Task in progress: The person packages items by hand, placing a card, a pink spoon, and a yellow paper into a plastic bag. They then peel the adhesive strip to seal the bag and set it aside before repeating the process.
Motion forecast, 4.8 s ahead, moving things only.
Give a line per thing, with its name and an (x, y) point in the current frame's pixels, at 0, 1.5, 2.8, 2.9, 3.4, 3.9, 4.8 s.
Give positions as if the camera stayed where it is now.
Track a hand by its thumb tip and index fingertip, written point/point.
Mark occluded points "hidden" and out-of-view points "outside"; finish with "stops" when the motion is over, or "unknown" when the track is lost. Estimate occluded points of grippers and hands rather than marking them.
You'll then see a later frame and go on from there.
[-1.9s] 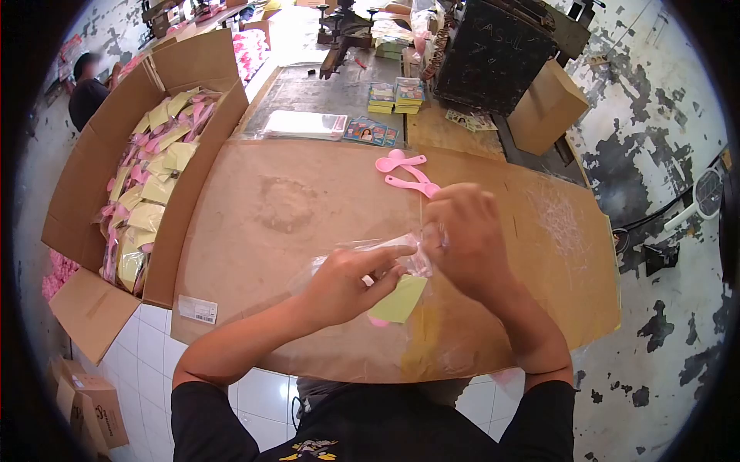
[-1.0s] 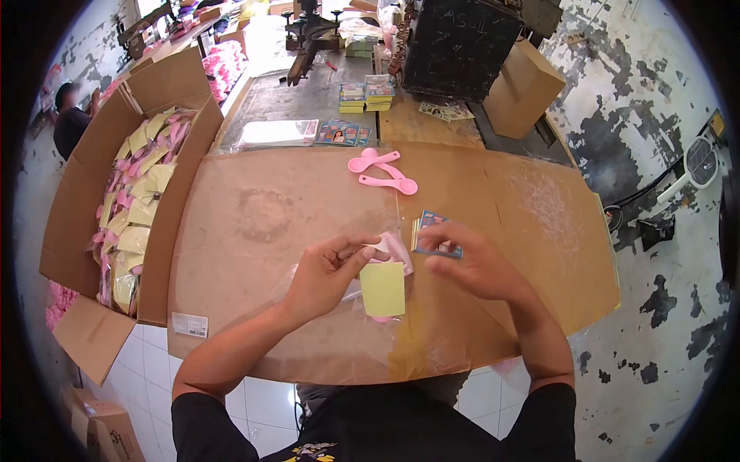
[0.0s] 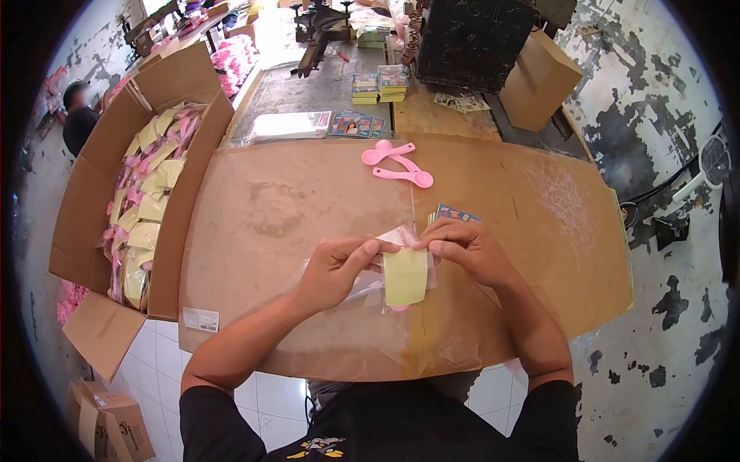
clear plastic bag: hidden (360, 266) (363, 283) (362, 281) (382, 276) (369, 271) (380, 279)
blue card with yellow back: (458, 217) (457, 235) (429, 228) (428, 230) (395, 262) (363, 270) (374, 279)
pink plastic spoon: (405, 176) (405, 176) (405, 176) (405, 176) (405, 176) (398, 182) (379, 276)
left hand: (381, 253)/(394, 247) (317, 218)/(316, 198) (379, 247)/(381, 249) (379, 247)/(381, 248) (389, 264)/(393, 258) (373, 245)/(379, 240) (381, 254)/(389, 247)
right hand: (430, 254)/(417, 244) (466, 240)/(463, 221) (445, 234)/(441, 210) (445, 237)/(440, 212) (419, 252)/(416, 235) (411, 186)/(400, 171) (417, 231)/(399, 233)

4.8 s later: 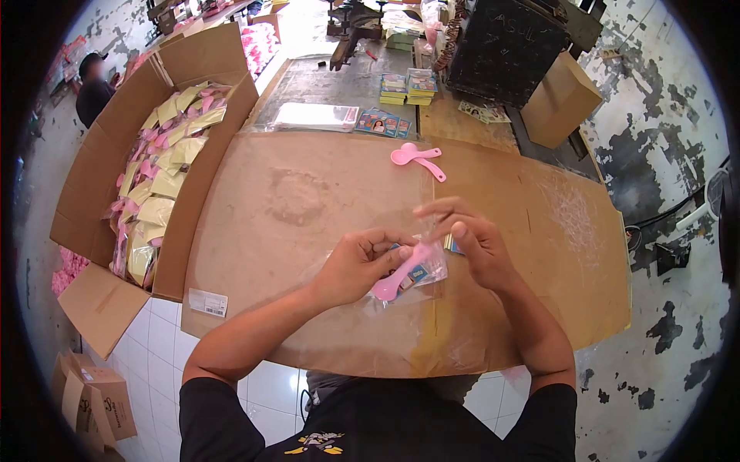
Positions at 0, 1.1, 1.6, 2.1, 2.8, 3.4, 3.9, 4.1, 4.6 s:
clear plastic bag: (401, 276) (416, 269) (406, 280) (399, 287) (401, 274) (406, 271) (416, 269) (418, 272) (418, 276)
blue card with yellow back: (405, 274) (414, 279) (405, 288) (399, 292) (400, 281) (405, 277) (416, 273) stops
pink plastic spoon: (401, 273) (411, 251) hidden hidden hidden hidden hidden hidden hidden
left hand: (407, 251)/(413, 245) (405, 269)/(419, 235) (396, 248)/(410, 240) (398, 259)/(401, 232) (394, 243)/(399, 218) (390, 233)/(401, 229) (403, 247)/(412, 236) (404, 248)/(412, 239) (402, 249)/(412, 244)
right hand: (449, 231)/(428, 232) (443, 224)/(438, 212) (428, 232)/(424, 219) (411, 248)/(414, 234) (576, 213)/(577, 198) (425, 266)/(417, 243) (440, 250)/(433, 238) (442, 249)/(433, 241) (446, 256)/(437, 247)

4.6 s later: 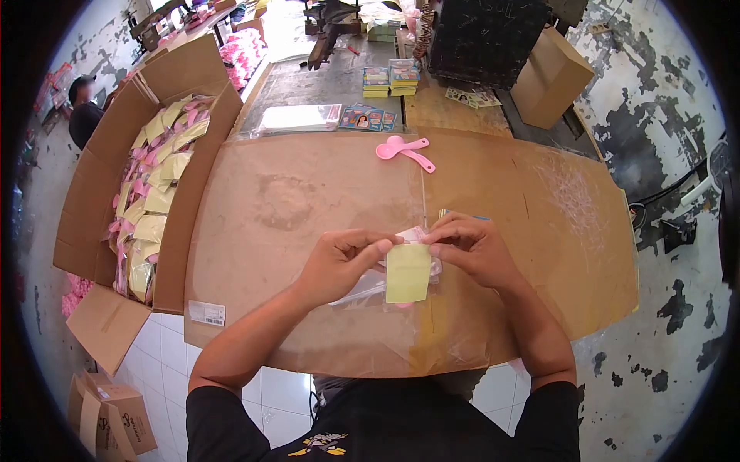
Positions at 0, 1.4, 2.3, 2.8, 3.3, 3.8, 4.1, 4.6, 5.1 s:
clear plastic bag: hidden (378, 263) (373, 251) (376, 261) (390, 268) (382, 254) (378, 247) (387, 257) (382, 271)
blue card with yellow back: hidden (468, 229) (427, 255) (445, 223) (419, 257) (384, 245) (376, 238) (388, 251) (369, 276)
pink plastic spoon: (409, 152) (409, 152) (409, 152) (409, 152) (409, 152) (409, 152) (432, 182) (441, 214) (418, 239)
pink plastic spoon: (400, 148) (400, 148) (400, 148) (400, 148) (400, 148) (400, 148) (409, 175) (413, 183) (413, 183)
left hand: (387, 248)/(399, 241) (381, 251)/(378, 235) (380, 235)/(379, 225) (390, 248)/(390, 223) (401, 268)/(408, 240) (383, 242)/(388, 225) (380, 237)/(385, 223) (387, 248)/(394, 231) (389, 253)/(397, 239)
right hand: (435, 251)/(425, 243) (481, 225)/(481, 212) (445, 259)/(432, 246) (461, 230)/(460, 209) (438, 249)/(434, 227) (422, 167)/(421, 153) (453, 168)/(447, 164) (473, 191)/(459, 200) (448, 219)/(438, 215)

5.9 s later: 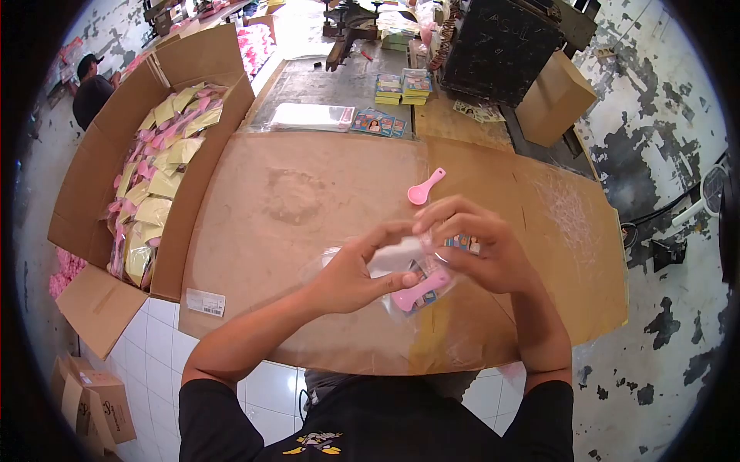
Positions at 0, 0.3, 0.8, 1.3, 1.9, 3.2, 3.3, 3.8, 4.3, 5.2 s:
clear plastic bag: (420, 281) (420, 254) (400, 290) (402, 299) (406, 288) (419, 271) (421, 274) (420, 276) (417, 267) hidden
blue card with yellow back: (419, 285) (418, 253) (399, 296) (400, 309) (404, 295) (419, 275) (421, 277) (420, 276) (417, 268) hidden
pink plastic spoon: (420, 290) (426, 255) hidden hidden hidden hidden hidden (411, 305) (408, 297) hidden
left hand: (411, 274)/(420, 236) (409, 277)/(424, 241) (401, 262)/(409, 240) (407, 271)/(418, 243) (405, 258)/(414, 236) (399, 247)/(407, 239) (398, 251)/(407, 245) (400, 254)/(408, 243) (398, 243)/(404, 224) (385, 248)/(383, 226)
right hand: (436, 252)/(430, 248) (442, 242)/(444, 233) (415, 251)/(417, 236) (431, 248)/(430, 239) (515, 232)/(514, 239) (442, 248)/(433, 242) (443, 250)/(434, 243) (443, 252)/(434, 244) (434, 269)/(425, 238) (481, 239)/(482, 223)

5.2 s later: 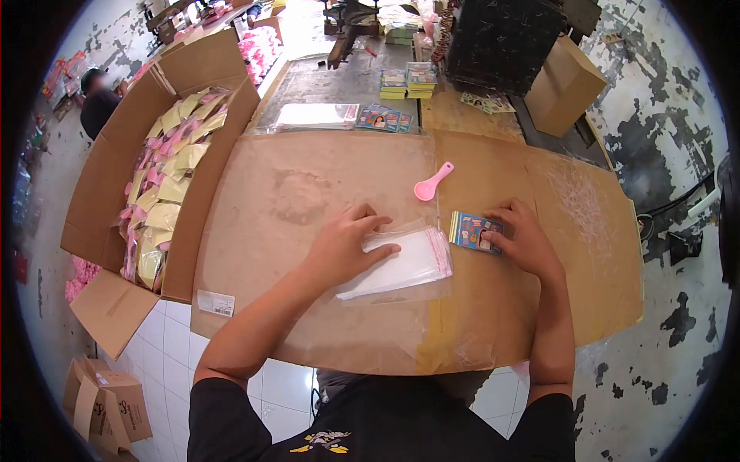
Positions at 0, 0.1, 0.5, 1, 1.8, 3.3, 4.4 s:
pink plastic spoon: (432, 182) (432, 182) (432, 182) (432, 182) (432, 182) (432, 182) (439, 240)
clear plastic bag: (393, 262) (394, 260) (388, 251) (380, 283) (382, 284) (396, 269) (398, 262)
blue card with yellow back: (478, 232) (481, 231) (480, 225) (453, 233) (447, 242) (398, 257) (385, 264)
left hand: (390, 246)/(388, 224) (391, 247)/(389, 229) (381, 235)/(384, 228) (403, 246)/(406, 249) (406, 251)/(410, 249) (404, 256)/(412, 232) (401, 253)/(407, 235)
right hand: (491, 234)/(492, 218) (491, 232)/(492, 220) (490, 227)/(489, 217) (464, 238)/(460, 216) (460, 244)/(453, 226) (435, 254)/(431, 237) (452, 240)/(443, 233)

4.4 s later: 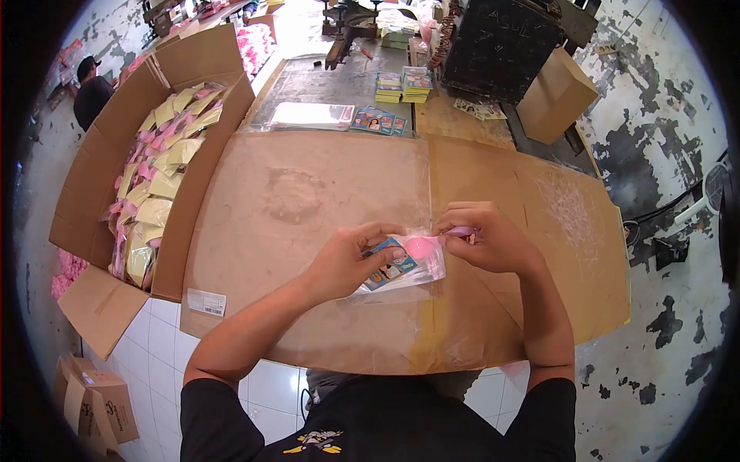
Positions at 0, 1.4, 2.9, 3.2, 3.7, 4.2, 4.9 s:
pink plastic spoon: (435, 241) (432, 248) (397, 322) (408, 315) (414, 296) (413, 306) (414, 299)
clear plastic bag: (393, 262) (423, 248) (404, 287) (412, 280) (420, 266) (422, 276) (420, 270)
blue card with yellow back: (387, 263) hidden (404, 295) (412, 287) (420, 271) (422, 277) (420, 268)
left hand: (396, 253)/(402, 236) (408, 272)/(419, 230) (401, 260)/(410, 238) (403, 246)/(412, 234) (403, 252)/(408, 239) (401, 255)/(411, 248) (399, 249)/(407, 235)
right hand: (447, 241)/(438, 235) (440, 244)/(430, 235) (568, 205)/(568, 191) (512, 237)/(512, 208) (437, 249)/(428, 238) (448, 250)/(437, 247) (440, 266)/(429, 234)

